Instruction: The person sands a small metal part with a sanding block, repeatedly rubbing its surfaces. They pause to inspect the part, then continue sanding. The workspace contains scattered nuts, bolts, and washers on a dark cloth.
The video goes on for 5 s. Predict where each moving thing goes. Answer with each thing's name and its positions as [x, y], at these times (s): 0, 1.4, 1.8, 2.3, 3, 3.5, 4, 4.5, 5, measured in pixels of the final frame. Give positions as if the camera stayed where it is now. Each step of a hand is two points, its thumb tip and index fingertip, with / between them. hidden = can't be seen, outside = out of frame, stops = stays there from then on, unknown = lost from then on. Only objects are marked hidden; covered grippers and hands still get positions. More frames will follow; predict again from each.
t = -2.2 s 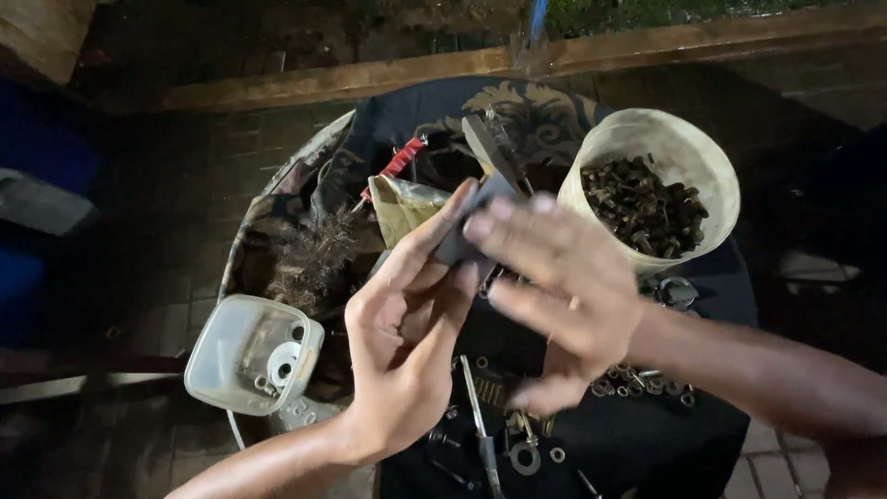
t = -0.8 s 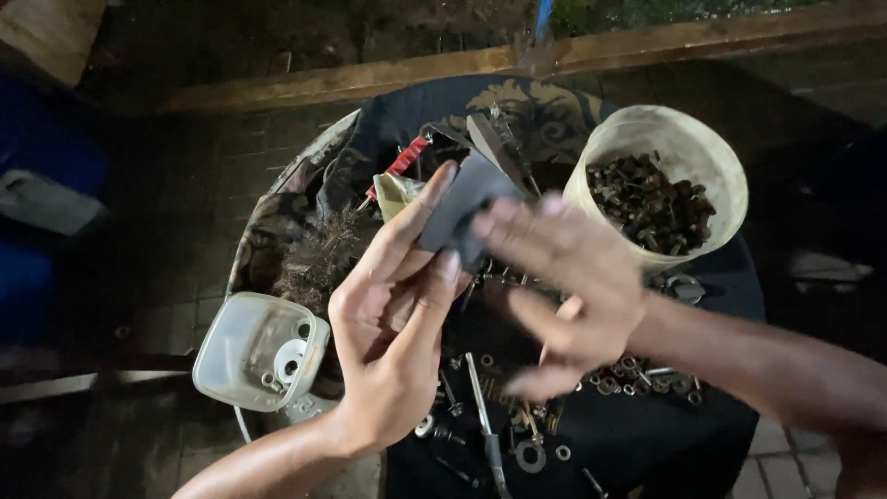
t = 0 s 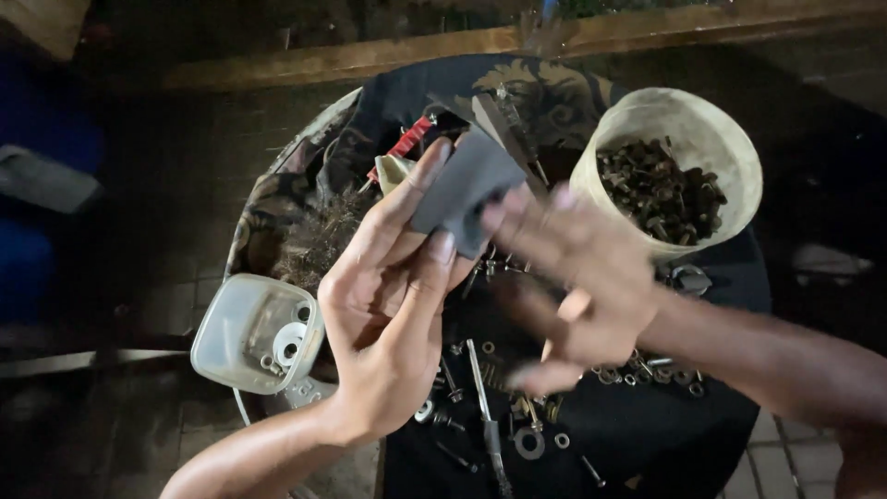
folded gray sandpaper with yellow backing: [466, 189] [473, 192] [486, 216] [501, 220] [504, 224] [502, 219] [493, 220] [515, 195] [506, 194]
small dark metal washer: [488, 212] [491, 209] [511, 176] [517, 181] [517, 172] [520, 176] [503, 202] [486, 227] [480, 232]
left hand: [445, 248]/[426, 162] [451, 251]/[438, 164] [474, 266]/[457, 178] [485, 264]/[474, 178] [487, 269]/[476, 183] [490, 264]/[476, 175] [484, 270]/[468, 182] [480, 269]/[470, 181] [475, 255]/[462, 176]
right hand: [508, 397]/[518, 305] [509, 385]/[507, 288] [555, 409]/[534, 289] [539, 326]/[519, 244] [548, 331]/[520, 213] [537, 299]/[512, 218] [536, 434]/[520, 300] [532, 438]/[523, 315] [535, 423]/[534, 306]

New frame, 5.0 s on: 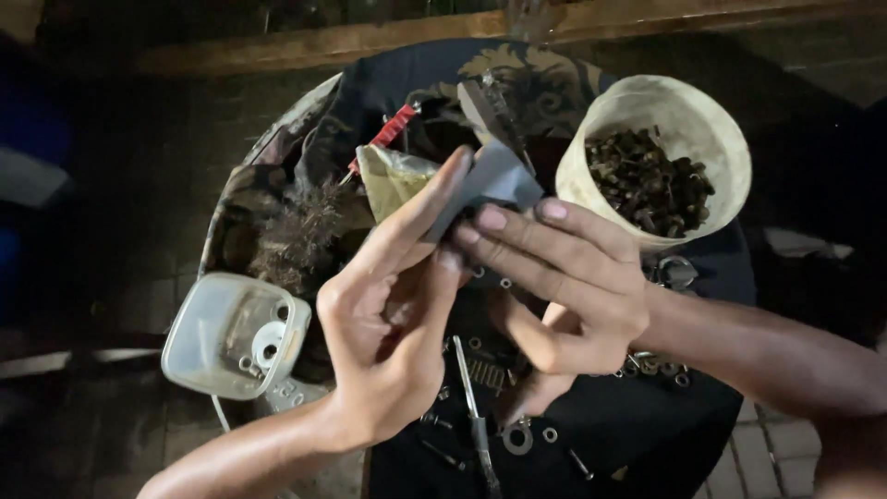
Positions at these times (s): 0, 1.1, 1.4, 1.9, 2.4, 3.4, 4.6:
folded gray sandpaper with yellow backing: [488, 186] [460, 192] [463, 200] [461, 177] [497, 185] [483, 157] [486, 166]
small dark metal washer: [462, 226] [494, 194] [499, 208] [497, 178] [540, 180] [490, 182] [486, 185]
left hand: [456, 252]/[440, 167] [439, 238]/[427, 149] [444, 241]/[444, 151] [454, 230]/[447, 144] [483, 252]/[483, 169] [469, 232]/[464, 164] [469, 246]/[459, 172]
right hand: [521, 425]/[519, 302] [506, 271]/[519, 257] [523, 230]/[526, 255] [505, 220]/[534, 231] [560, 205]/[567, 236] [523, 347]/[529, 257] [539, 365]/[534, 256]

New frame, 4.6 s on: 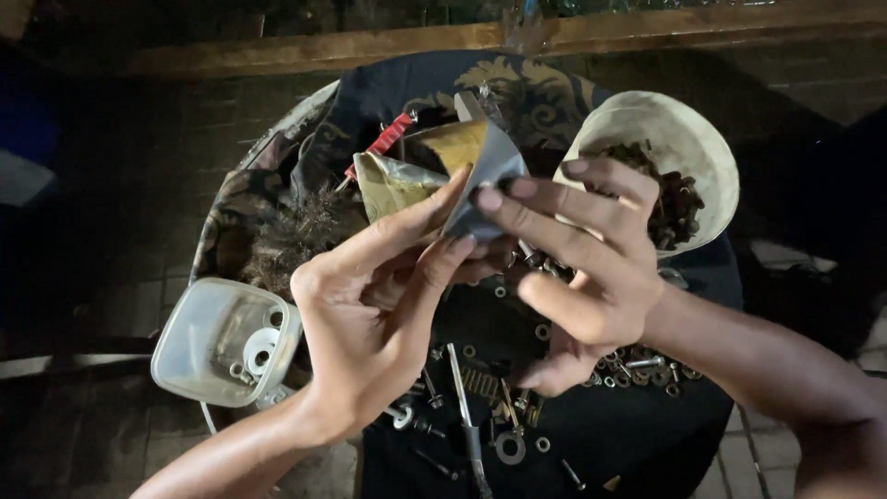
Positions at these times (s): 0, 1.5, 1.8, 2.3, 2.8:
folded gray sandpaper with yellow backing: [485, 177] [500, 191] [503, 204] [502, 198] [502, 181]
left hand: [467, 256]/[458, 182] [487, 277]/[472, 181] [493, 274]/[474, 186] [490, 268]/[472, 179] [488, 261]/[466, 176]
right hand: [533, 375]/[530, 267] [546, 423]/[526, 279] [539, 426]/[515, 277] [547, 437]/[516, 276] [545, 442]/[508, 279]

